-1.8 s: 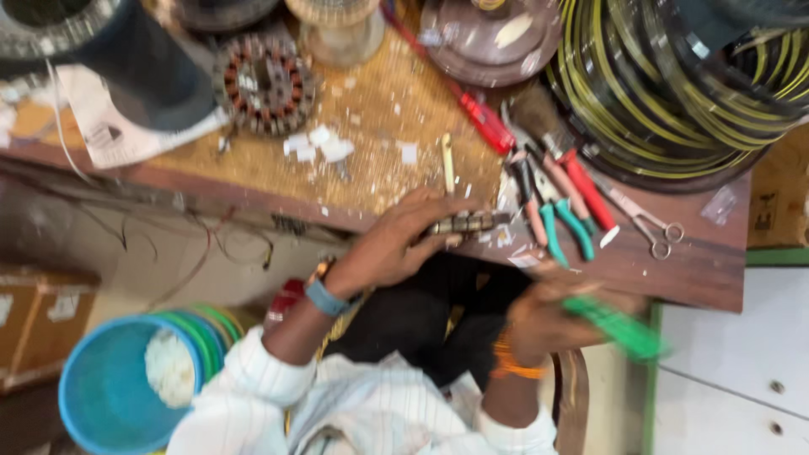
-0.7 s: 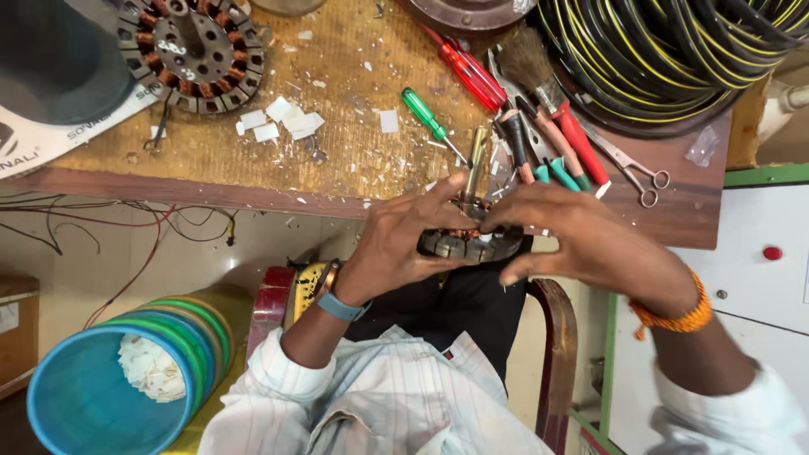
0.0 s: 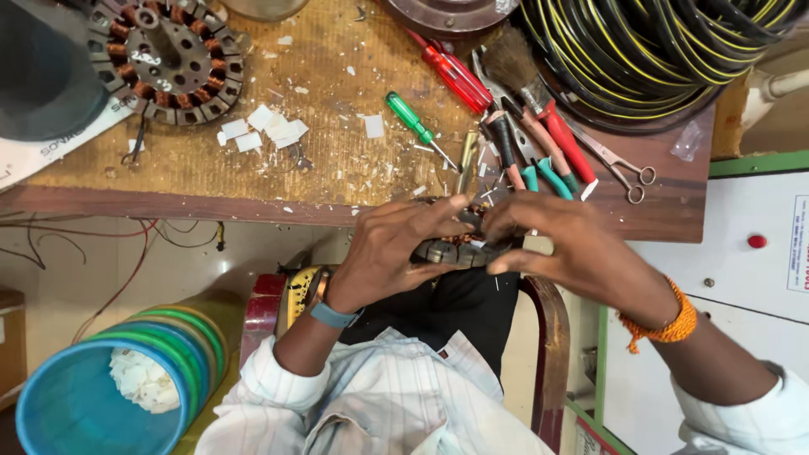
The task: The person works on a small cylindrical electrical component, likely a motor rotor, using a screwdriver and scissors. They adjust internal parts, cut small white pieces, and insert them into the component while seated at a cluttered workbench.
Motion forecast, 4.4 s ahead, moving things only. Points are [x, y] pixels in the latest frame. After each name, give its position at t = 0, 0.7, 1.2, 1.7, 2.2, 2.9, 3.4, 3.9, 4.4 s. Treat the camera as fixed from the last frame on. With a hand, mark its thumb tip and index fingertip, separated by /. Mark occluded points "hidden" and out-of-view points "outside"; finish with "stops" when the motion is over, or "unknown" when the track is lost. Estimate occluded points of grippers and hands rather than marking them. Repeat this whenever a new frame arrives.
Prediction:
copper-wound motor rotor with shaft: [455, 240] [460, 236] [462, 217] [461, 229] [459, 229] [453, 179] [459, 180] [456, 175] [455, 186]
left hand: [459, 271]/[459, 193] [458, 269]/[464, 196] [460, 248]/[445, 182] [442, 264]/[459, 210] [448, 251]/[459, 229] [455, 210]/[445, 166] [452, 198]/[464, 153] [442, 194]/[455, 157] [444, 199]/[460, 164]
right hand: [495, 269]/[493, 234] [505, 231]/[485, 210] [478, 188]/[473, 186] [494, 231]/[484, 216] [492, 194]/[485, 191] [598, 204]/[599, 188] [463, 213]/[469, 206] [459, 206]/[462, 201] [461, 206]/[464, 212]

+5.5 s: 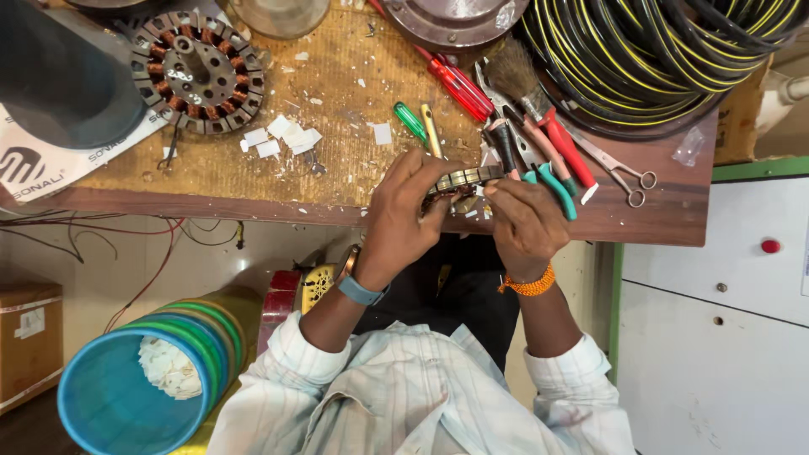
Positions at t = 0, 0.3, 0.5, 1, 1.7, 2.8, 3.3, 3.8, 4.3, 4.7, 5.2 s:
copper-wound motor rotor with shaft: [460, 181] [461, 186] [462, 183] [467, 183] [460, 183] [456, 193] [455, 188] [449, 184] [454, 189] [453, 202] [451, 202]
small folded white paper insert: hidden hidden hidden hidden hidden hidden hidden hidden [455, 201] [453, 218] [453, 217]
left hand: [445, 201]/[460, 163] [444, 207]/[466, 168] [442, 205]/[466, 167] [442, 204]/[468, 165] [442, 203]/[467, 163] [452, 210]/[453, 176] [445, 206]/[447, 176] [444, 202]/[446, 172] [442, 203]/[453, 170] [449, 226]/[456, 174] [451, 228]/[447, 187]
right hand: [492, 187]/[494, 188] [490, 195]/[485, 192] [494, 194]/[489, 188] [488, 201]/[483, 194] [487, 198]/[478, 194] [488, 216]/[478, 204] [486, 218]/[465, 200] [473, 211]/[463, 203] [454, 220]/[476, 170] [454, 221]/[469, 182] [466, 223]/[461, 179]

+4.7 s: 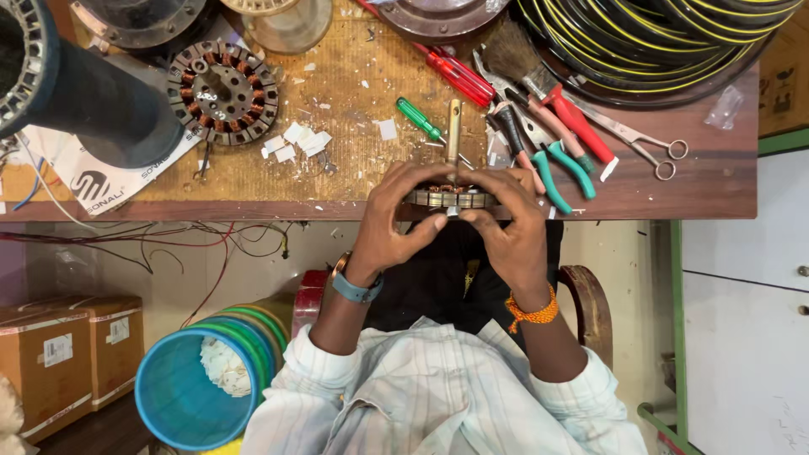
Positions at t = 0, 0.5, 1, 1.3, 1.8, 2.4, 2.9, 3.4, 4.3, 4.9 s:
copper-wound motor rotor with shaft: [451, 196] [450, 196] [446, 190] [451, 186] [456, 199] [456, 202] [455, 203] [462, 208] [459, 217] [452, 216]
left hand: [448, 218]/[449, 167] [453, 221]/[444, 182] [456, 223]/[438, 175] [453, 206]/[439, 165] [463, 219]/[449, 181] [463, 216]/[448, 184] [461, 217]/[445, 188] [472, 226]/[461, 192] [464, 235]/[446, 193] [463, 245]/[441, 210]
right hand: [456, 214]/[468, 176] [470, 216]/[459, 173] [458, 209]/[447, 162] [462, 219]/[472, 169] [465, 216]/[467, 177] [463, 217]/[469, 182] [467, 217]/[466, 183] [475, 220]/[472, 169] [475, 230]/[472, 190] [472, 227]/[477, 203]

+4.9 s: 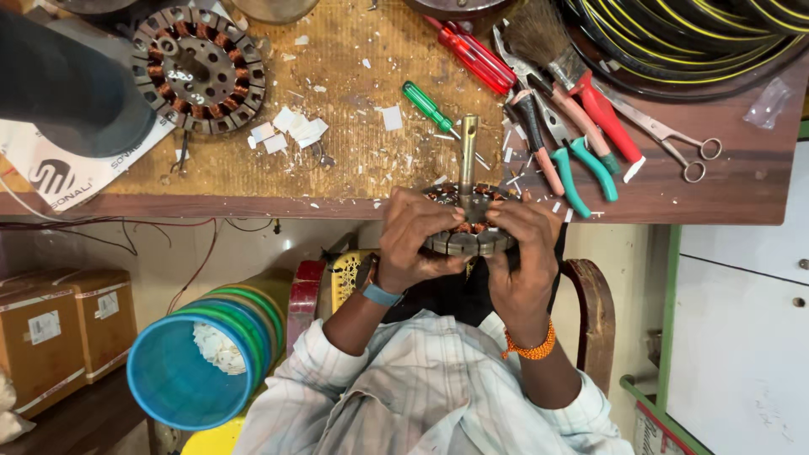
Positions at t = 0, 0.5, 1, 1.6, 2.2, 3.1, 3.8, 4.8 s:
copper-wound motor rotor with shaft: [466, 225] [467, 218] [398, 162] [385, 137] [384, 149] [390, 139] [412, 145] [453, 163]
green-handled screwdriver: [435, 114] [435, 114] [435, 114] [558, 107] [467, 141] [461, 169] [543, 142] [518, 146]
left hand: [477, 257]/[454, 218] [483, 243]/[457, 208] [388, 174]/[366, 145] [374, 163]/[368, 124] [401, 166]/[372, 132] [398, 151]/[373, 119] [414, 160]/[371, 100] [466, 203]/[441, 142]
right hand: [487, 237]/[495, 213] [491, 227]/[501, 194] [492, 125]/[480, 91] [563, 94]/[648, 10] [439, 155]/[513, 102] [442, 166]/[489, 146] [534, 155]/[633, 93] [541, 146]/[525, 132]

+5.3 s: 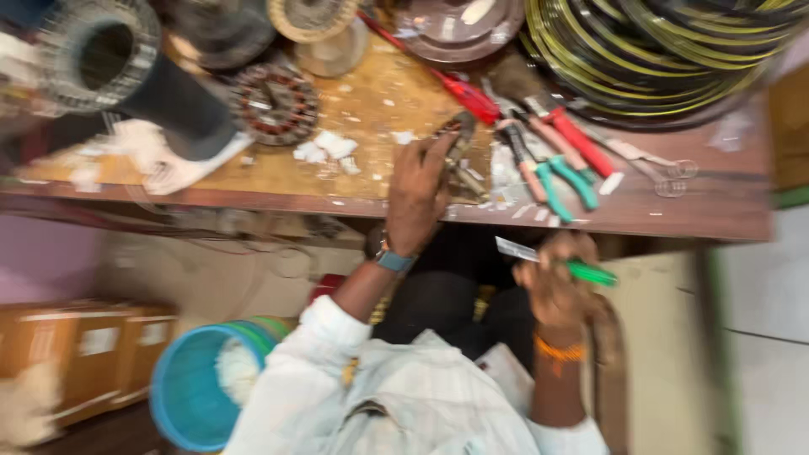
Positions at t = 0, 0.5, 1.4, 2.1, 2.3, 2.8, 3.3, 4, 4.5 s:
copper-wound motor rotor with shaft: [447, 149] [374, 205] [419, 161] [421, 160] [426, 160] [421, 158] [412, 155] [416, 140] [419, 140]
green-handled screwdriver: [579, 269] [532, 322] [507, 223] [502, 205] [506, 197] [478, 198] [486, 219] [528, 158] [516, 167]
left hand: [443, 171]/[454, 126] [376, 218]/[334, 191] [401, 174]/[419, 119] [400, 171]/[409, 136] [402, 173]/[410, 137] [415, 181]/[415, 142] [402, 173]/[406, 145] [394, 159]/[401, 125] [408, 168]/[417, 130]
right hand: [565, 268]/[566, 244] [524, 349]/[523, 303] [474, 227]/[488, 211] [457, 191]/[473, 184] [457, 187]/[475, 178] [435, 186]/[424, 171] [439, 207]/[434, 200] [500, 157]/[573, 122] [491, 164]/[556, 136]

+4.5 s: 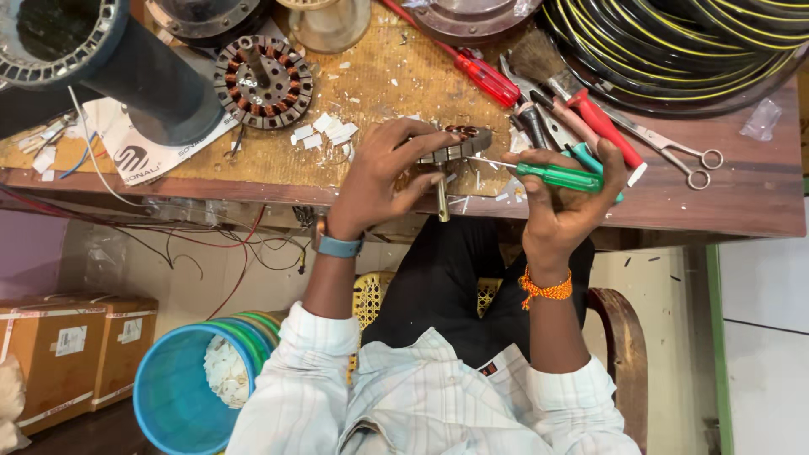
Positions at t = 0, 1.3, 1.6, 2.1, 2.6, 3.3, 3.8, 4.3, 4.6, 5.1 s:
green-handled screwdriver: [544, 173] [561, 103] [468, 106] stops
metal scissors: [667, 145] [667, 145] [667, 145] [667, 145] [667, 145] [667, 145] [667, 145] [682, 170] [687, 202] [548, 298]
small white paper square: [312, 140] [312, 140] [312, 140] [312, 140] [312, 140] [306, 151] [324, 180] [343, 212] [355, 231] [519, 250]
left hand: [436, 175]/[451, 136] [430, 173]/[439, 126] [427, 169]/[433, 133] [433, 169]/[426, 139] [442, 175]/[435, 127] [305, 168]/[306, 143] [328, 220]/[328, 214] [274, 195]/[267, 189] [346, 225]/[343, 216] [516, 242]/[519, 240]
right hand: [527, 173]/[601, 144] [524, 124]/[540, 97] [499, 93]/[493, 58] [461, 170]/[440, 123] [465, 168]/[445, 129] [553, 157]/[551, 137] [755, 201]/[755, 190] [720, 215]/[716, 224] [693, 257]/[714, 232] [530, 359]/[514, 318]

